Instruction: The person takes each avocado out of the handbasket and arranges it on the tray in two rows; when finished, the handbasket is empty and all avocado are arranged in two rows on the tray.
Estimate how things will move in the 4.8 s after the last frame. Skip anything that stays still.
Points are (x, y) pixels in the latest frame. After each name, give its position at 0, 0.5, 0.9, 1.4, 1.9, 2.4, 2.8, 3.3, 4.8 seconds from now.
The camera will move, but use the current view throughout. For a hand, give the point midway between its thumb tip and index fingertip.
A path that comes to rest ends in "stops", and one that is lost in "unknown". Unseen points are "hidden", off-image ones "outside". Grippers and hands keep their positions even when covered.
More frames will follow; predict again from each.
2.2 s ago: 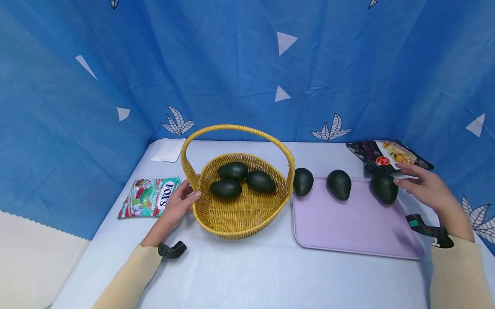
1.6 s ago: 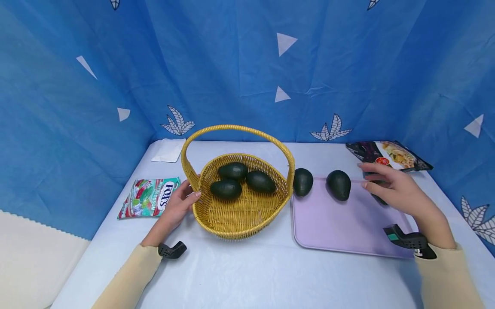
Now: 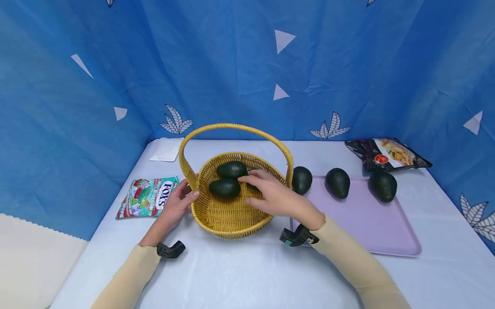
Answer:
dark green avocado: (256, 181) (254, 182) (252, 187) (252, 189) (250, 193) (250, 195) (247, 197) (256, 204) (303, 220)
right hand: (242, 192) (244, 185) (243, 190) (243, 193) (242, 194) (241, 194) (240, 194) (251, 200) (300, 218)

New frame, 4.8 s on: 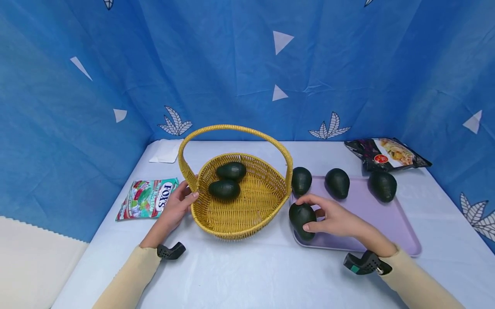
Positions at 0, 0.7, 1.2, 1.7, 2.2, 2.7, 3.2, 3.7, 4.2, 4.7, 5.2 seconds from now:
right hand: (300, 218) (302, 218) (301, 216) (304, 214) (300, 215) (303, 212) (305, 215) (304, 214) (308, 208) (310, 202) (268, 208)

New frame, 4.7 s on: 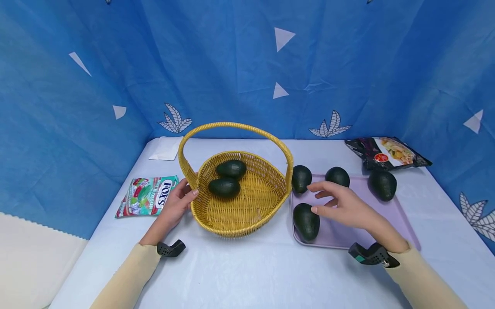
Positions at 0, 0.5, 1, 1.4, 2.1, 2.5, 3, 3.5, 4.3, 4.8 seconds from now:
dark green avocado: (224, 188) (224, 188) (224, 188) (222, 187) (222, 196) (222, 200) (223, 200) (223, 201) (244, 197) (271, 209)
right hand: (310, 200) (268, 206) (215, 195) (211, 186) (209, 197) (208, 204) (208, 204) (210, 204) (231, 201) (260, 212)

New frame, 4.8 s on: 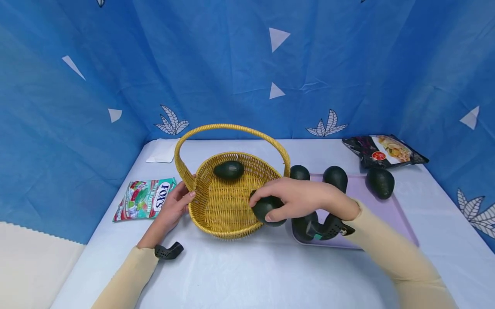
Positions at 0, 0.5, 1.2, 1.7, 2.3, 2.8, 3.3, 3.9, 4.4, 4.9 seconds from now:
dark green avocado: (268, 209) (302, 216) (342, 214) (348, 222) (352, 224) stops
right hand: (258, 213) (294, 225) (336, 213) (341, 217) (344, 218) (344, 214) (345, 214) (349, 212) (349, 196) (290, 205)

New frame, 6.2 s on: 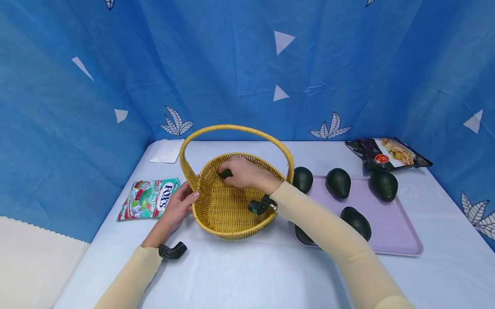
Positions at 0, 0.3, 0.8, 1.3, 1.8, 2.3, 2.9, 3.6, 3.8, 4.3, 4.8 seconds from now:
dark green avocado: (228, 173) (230, 174) (233, 188) (236, 202) (236, 201) (239, 199) (263, 202) (315, 208) (333, 202) (379, 202) (395, 220)
right hand: (220, 177) (223, 178) (224, 189) (225, 205) (225, 205) (227, 202) (251, 204) (307, 206) (326, 201) (375, 197) (391, 212)

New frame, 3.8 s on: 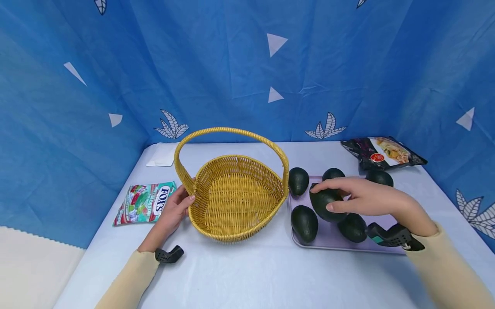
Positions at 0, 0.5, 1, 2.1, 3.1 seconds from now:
dark green avocado: (328, 203) (375, 201) (391, 218) (399, 224) (402, 226)
right hand: (321, 201) (371, 196) (387, 211) (393, 215) (401, 216)

